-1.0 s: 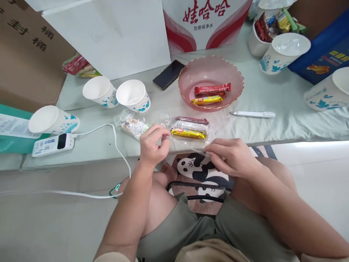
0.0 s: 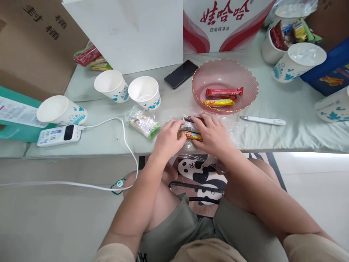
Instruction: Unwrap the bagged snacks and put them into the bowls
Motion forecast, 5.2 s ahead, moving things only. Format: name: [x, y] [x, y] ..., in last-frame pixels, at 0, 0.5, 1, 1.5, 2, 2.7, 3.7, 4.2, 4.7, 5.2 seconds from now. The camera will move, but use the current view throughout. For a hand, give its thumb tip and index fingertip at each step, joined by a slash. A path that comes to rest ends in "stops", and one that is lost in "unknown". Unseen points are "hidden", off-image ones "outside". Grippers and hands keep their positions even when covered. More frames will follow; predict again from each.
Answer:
bunch of yellow, white and red snack sticks: [190, 131] [197, 133] [196, 133] [205, 132] [259, 81] [218, 99] stops
clear plastic wrap: [196, 138] [200, 142] [200, 146] [200, 141] [203, 136] [210, 136] [206, 146] [214, 144] [218, 142] [229, 142]
left hand: [181, 133]/[185, 125] [180, 131]/[182, 122] [177, 134]/[185, 122] [176, 134]/[185, 121] [179, 132]/[183, 120] [181, 127]/[187, 119] [183, 127]/[180, 124] [187, 121]/[183, 118] [188, 118]/[187, 117] [198, 135]/[195, 126]
right hand: [194, 138]/[191, 120] [199, 142]/[200, 127] [194, 140]/[200, 124] [208, 139]/[203, 124] [241, 105]/[243, 70] [245, 137]/[257, 121] [234, 146]/[239, 124] [246, 135]/[251, 135] [261, 136]/[259, 141] [273, 128]/[281, 123]

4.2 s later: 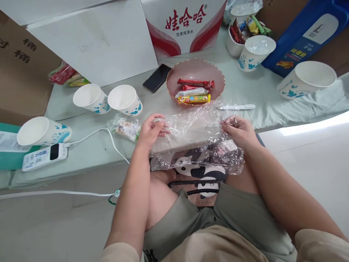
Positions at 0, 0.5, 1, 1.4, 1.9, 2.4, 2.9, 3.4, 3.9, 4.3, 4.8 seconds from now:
clear plastic wrap: [195, 137] [196, 134] [206, 132] [198, 133] [197, 130] [197, 126] [193, 127] [191, 132] [189, 131] [184, 138] [190, 131]
left hand: [166, 120]/[163, 119] [164, 117]/[165, 117] [177, 131]/[176, 124] [169, 117]/[166, 117] [166, 113]/[163, 114] [158, 113]/[156, 112] [158, 114]/[156, 112] [157, 111]/[157, 111] [166, 122]/[165, 111] [173, 124]/[174, 111] [178, 122]/[174, 127]
right hand: [220, 124]/[226, 122] [232, 121]/[231, 126] [239, 113]/[245, 107] [231, 114]/[234, 113] [234, 112]/[235, 112] [244, 113]/[247, 111] [232, 122]/[234, 115] [225, 147]/[224, 135] [222, 142]/[218, 140] [193, 133]/[194, 133] [197, 126]/[199, 128]

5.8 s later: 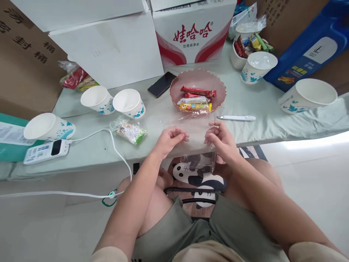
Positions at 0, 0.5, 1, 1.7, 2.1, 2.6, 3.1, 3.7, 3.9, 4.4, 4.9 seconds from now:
clear plastic wrap: [194, 138] [194, 137] [196, 145] [194, 132] [194, 131] [186, 137] [177, 126] [122, 90] [129, 107] [139, 106] [139, 106]
white paper bowl with blue pattern: [129, 103] [129, 103] [129, 103] [129, 103] [129, 103] [129, 103] [129, 103] [129, 103] [130, 107] [136, 106] [139, 104]
left hand: [187, 136]/[185, 135] [186, 131]/[183, 128] [179, 125]/[178, 128] [184, 135]/[178, 116] [185, 138]/[186, 126] [176, 129]/[174, 125] [171, 128]/[173, 124] [106, 113]/[117, 121] [99, 116]/[111, 125] [92, 120]/[103, 126] [73, 127]/[86, 131]
right hand: [206, 134]/[208, 129] [205, 132]/[207, 130] [206, 129]/[210, 133] [202, 130]/[213, 111] [200, 139]/[195, 130] [197, 137]/[197, 140] [173, 129]/[178, 130] [125, 94]/[119, 92] [132, 109]/[131, 111] [129, 105]/[137, 110] [136, 144]/[131, 128]

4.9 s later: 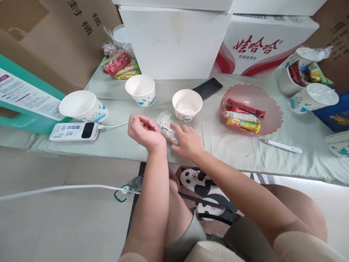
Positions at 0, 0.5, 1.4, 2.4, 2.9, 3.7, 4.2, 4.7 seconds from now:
bunch of green-edged snack packets: [168, 131] [226, 146] [224, 139] [223, 136] [215, 129] [224, 146] [238, 142] [231, 143]
clear plastic wrap: [166, 127] [228, 143] [224, 143] [217, 137] [209, 127] [214, 141] [228, 140] [220, 140]
white pen-shaped knife: [282, 146] [282, 146] [282, 146] [234, 143] [235, 153] [273, 152] stops
left hand: [135, 116]/[145, 123] [230, 147]/[226, 132] [227, 149]/[230, 144] [232, 140]/[221, 131] [220, 128]/[209, 126] [210, 129]/[206, 134] [206, 125]/[204, 126] [209, 129]/[207, 128]
right hand: [175, 145]/[171, 125] [225, 165]/[235, 147] [250, 148]/[248, 147] [234, 149]/[231, 148] [238, 160]/[237, 158] [241, 157]/[235, 146] [274, 155]/[267, 150] [255, 150]/[251, 142]

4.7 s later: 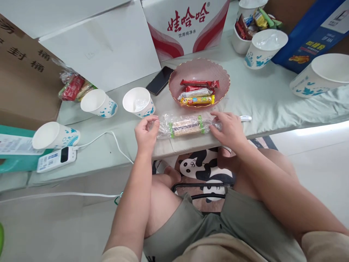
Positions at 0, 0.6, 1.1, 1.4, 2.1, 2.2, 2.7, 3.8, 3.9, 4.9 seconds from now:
bunch of green-edged snack packets: [187, 126] [185, 127] [181, 129] [181, 127] [183, 128] [184, 124] [191, 120] [194, 87] stops
clear plastic wrap: [184, 126] [183, 129] [179, 140] [179, 140] [176, 140] [176, 139] [175, 142] [182, 140] [182, 141] [186, 138]
left hand: [158, 121]/[157, 120] [142, 129]/[143, 136] [164, 131]/[163, 124] [158, 136]/[161, 124] [158, 129]/[160, 113] [157, 129]/[159, 113] [155, 129]/[157, 113] [159, 122]/[159, 121] [157, 121]/[156, 121] [156, 118]/[154, 115]
right hand: [211, 125]/[209, 118] [216, 137]/[210, 140] [187, 136]/[180, 128] [187, 135]/[179, 119] [188, 135]/[186, 128] [188, 133]/[187, 127] [192, 134]/[191, 125] [210, 136]/[216, 136] [212, 132]/[218, 133] [217, 124]/[220, 121]

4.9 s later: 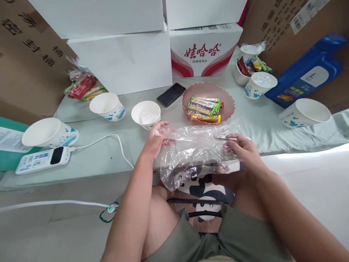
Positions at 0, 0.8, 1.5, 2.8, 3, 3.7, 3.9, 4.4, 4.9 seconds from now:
clear plastic wrap: [196, 151] [197, 146] [202, 148] [189, 148] [194, 141] [201, 151] [198, 150] [197, 143] [201, 143]
left hand: [172, 128]/[167, 125] [175, 131]/[170, 131] [169, 130]/[167, 129] [173, 131]/[169, 119] [187, 135]/[187, 130] [191, 139]/[189, 140] [184, 132]/[187, 137] [189, 139]/[181, 121] [191, 139]/[190, 133]

